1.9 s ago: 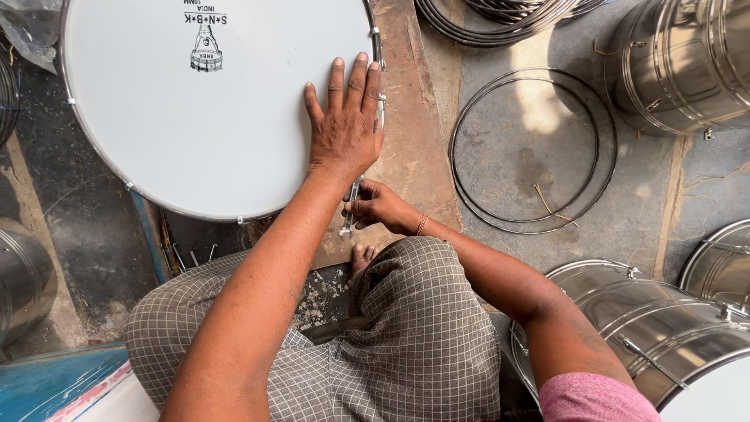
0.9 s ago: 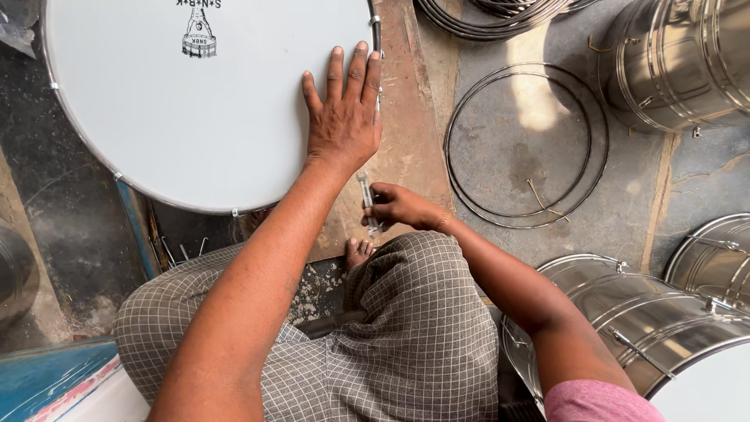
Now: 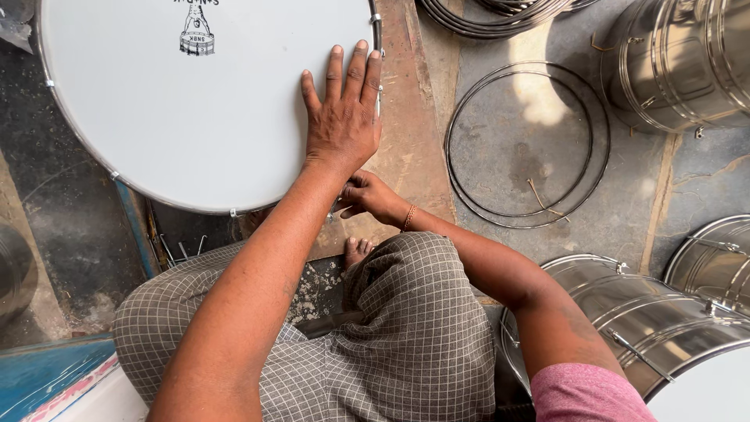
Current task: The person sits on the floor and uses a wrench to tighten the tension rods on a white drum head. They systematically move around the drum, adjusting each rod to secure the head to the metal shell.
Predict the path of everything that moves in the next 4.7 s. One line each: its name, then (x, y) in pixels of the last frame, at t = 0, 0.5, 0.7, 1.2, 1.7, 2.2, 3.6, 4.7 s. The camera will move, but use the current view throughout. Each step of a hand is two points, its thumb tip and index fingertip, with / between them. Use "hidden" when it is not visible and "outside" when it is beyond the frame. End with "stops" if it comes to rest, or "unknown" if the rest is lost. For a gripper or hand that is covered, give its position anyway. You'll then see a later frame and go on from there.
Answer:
small steel wrench: (339, 203) (382, 156) (384, 187) (334, 208) (339, 197) (348, 202) (381, 171) (387, 137)
right hand: (339, 189)/(332, 185) (377, 159)/(382, 162) (383, 189)/(385, 192) (340, 186)/(333, 188) (339, 182)/(330, 184) (350, 191)/(344, 190) (385, 167)/(387, 178) (380, 151)/(380, 156)

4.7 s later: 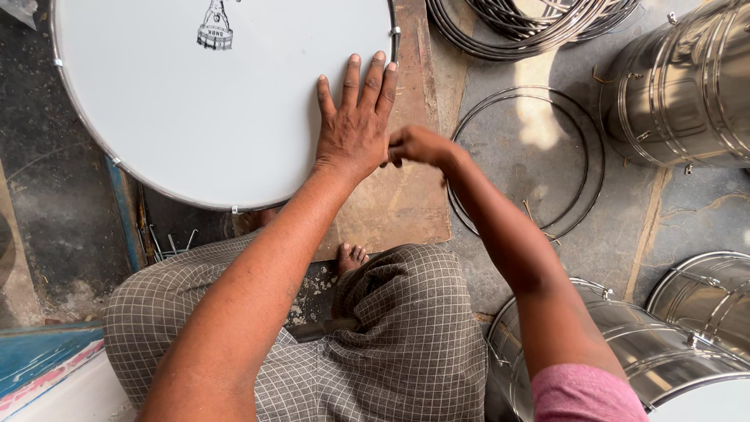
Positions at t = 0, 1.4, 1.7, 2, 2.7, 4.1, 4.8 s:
steel drum with white S*N*B*K head: (225, 63) (263, 83) (270, 65) (319, 90) (251, 128) (236, 79) (236, 79)
small steel wrench: (393, 145) (382, 160) (426, 153) (484, 116) (464, 101) hidden (384, 211)
left hand: (379, 123)/(388, 66) (211, 126)/(171, 132) (206, 129)/(196, 133) (276, 164)/(284, 164) (300, 223)/(281, 208) (399, 136)/(420, 79) (386, 134)/(415, 80)
right hand: (384, 159)/(383, 163) (353, 171)/(372, 167) (408, 151)/(427, 141) (465, 104)/(469, 111) (454, 103)/(460, 98) (361, 195)/(352, 193) (385, 214)/(383, 214)

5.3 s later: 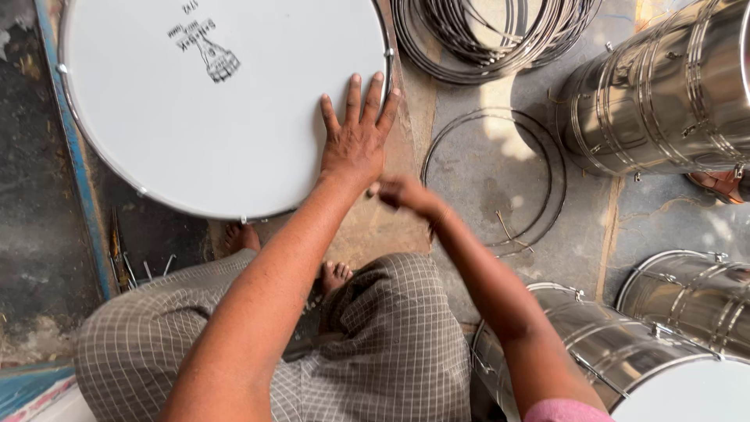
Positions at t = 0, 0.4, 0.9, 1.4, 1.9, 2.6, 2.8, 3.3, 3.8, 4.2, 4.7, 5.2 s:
steel drum with white S*N*B*K head: (225, 76) (225, 76) (225, 76) (225, 76) (225, 76) (225, 76) (225, 76) (225, 76) (251, 104) (241, 97) (198, 80) (198, 80)
small steel wrench: (375, 190) (378, 206) (380, 203) (382, 201) (383, 189) (383, 174) (420, 227) (414, 151) (385, 171) (406, 79) (364, 218) hidden
left hand: (372, 143)/(395, 89) (368, 139)/(396, 89) (366, 142)/(391, 93) (363, 142)/(388, 90) (360, 139)/(389, 89) (375, 147)/(388, 90) (377, 136)/(345, 76) (191, 163)/(101, 132) (162, 163)/(157, 166) (244, 213)/(242, 224) (389, 115)/(363, 70) (402, 134)/(389, 78)
right hand: (374, 190)/(370, 198) (382, 216)/(382, 218) (337, 201)/(329, 198) (384, 205)/(389, 207) (330, 208)/(325, 206) (385, 183)/(381, 181) (420, 228)/(423, 220) (409, 162)/(418, 162) (374, 169)/(376, 179) (399, 76)/(410, 82) (359, 216)/(362, 220) (330, 189)/(324, 184)

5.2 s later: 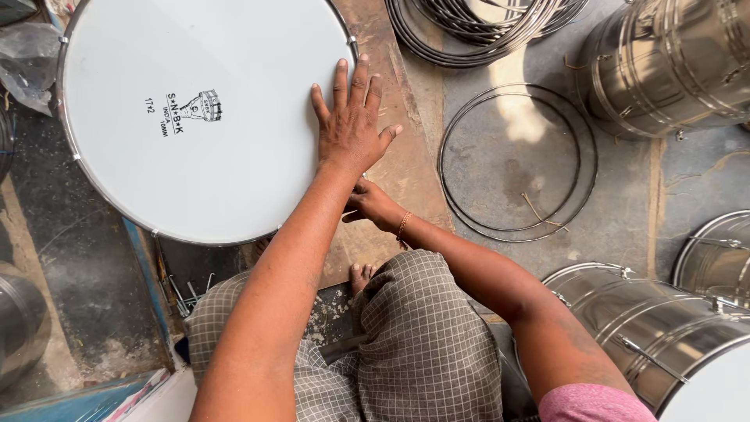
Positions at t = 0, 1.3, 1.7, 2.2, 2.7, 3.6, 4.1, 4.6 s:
small steel wrench: hidden (344, 214) (364, 189) (387, 159) (352, 203) (370, 185) (394, 182) (352, 207)
left hand: (399, 128)/(376, 75) (392, 129)/(367, 88) (389, 126)/(364, 87) (388, 126)/(362, 87) (385, 121)/(362, 80) (388, 126)/(365, 86) stops
right hand: (340, 193)/(334, 188) (345, 196)/(346, 182) (344, 191)/(341, 183) (394, 155)/(404, 161) (350, 209)/(349, 199) (370, 191)/(365, 187) (393, 179)/(391, 183) (350, 200)/(345, 186)

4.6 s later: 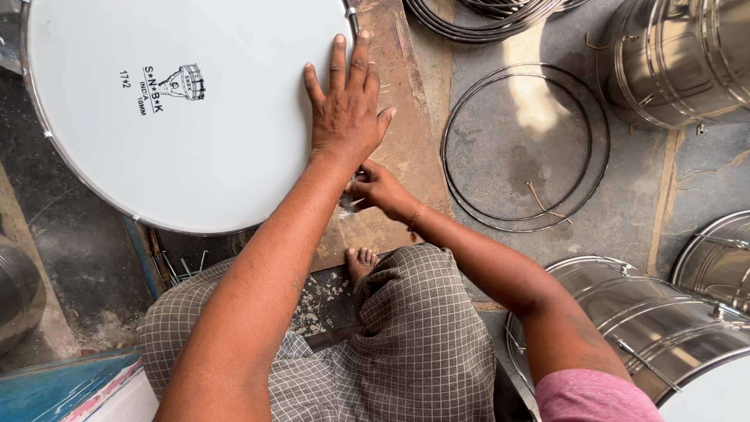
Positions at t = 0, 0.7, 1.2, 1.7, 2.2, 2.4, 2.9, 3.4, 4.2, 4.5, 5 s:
steel drum with white S*N*B*K head: (191, 86) (191, 86) (191, 86) (191, 86) (191, 86) (191, 86) (191, 86) (191, 86) (209, 114) (265, 74) (241, 124)
small steel wrench: (350, 193) (392, 180) (366, 169) (390, 160) (346, 205) (350, 200) (387, 177) (421, 155) (389, 160) (404, 149) (403, 85)
left hand: (391, 109)/(368, 65) (395, 107)/(368, 70) (391, 104)/(365, 60) (393, 106)/(366, 67) (397, 106)/(370, 68) (399, 107)/(371, 71) (398, 117)/(372, 76) (392, 101)/(350, 39) (190, 162)/(116, 165) (182, 132)/(178, 136) (231, 224)/(235, 225)
right hand: (348, 186)/(344, 170) (393, 182)/(398, 183) (364, 175)/(361, 178) (391, 160)/(394, 166) (344, 186)/(342, 176) (351, 183)/(349, 175) (383, 141)/(382, 143) (425, 153)/(429, 152) (372, 167)/(384, 173) (386, 156)/(394, 159) (388, 98)/(399, 101)

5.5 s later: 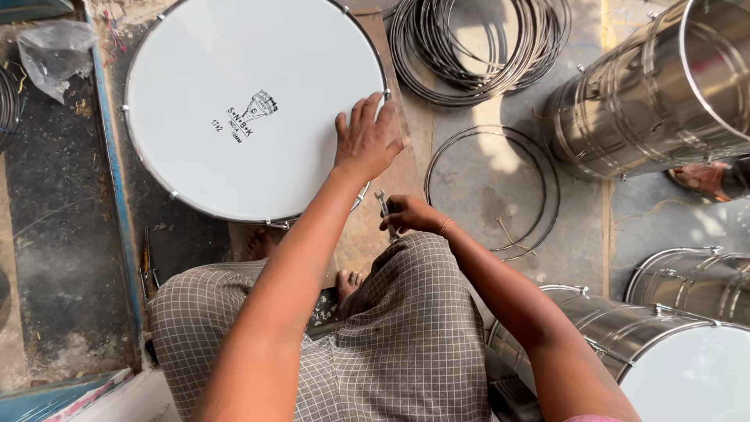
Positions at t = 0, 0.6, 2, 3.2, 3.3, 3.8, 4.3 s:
small steel wrench: (386, 213) (364, 213) (382, 212) (364, 215) (358, 217) (381, 205) (403, 192)
left hand: (404, 140)/(387, 102) (416, 157)/(398, 98) (410, 142)/(399, 97) (403, 143)/(398, 99) stops
right hand: (385, 219)/(388, 217) (364, 206)/(360, 202) (379, 209)/(378, 207) (363, 204)/(358, 196) (360, 203)/(354, 199) (398, 174)/(398, 179) (405, 195)/(403, 197)

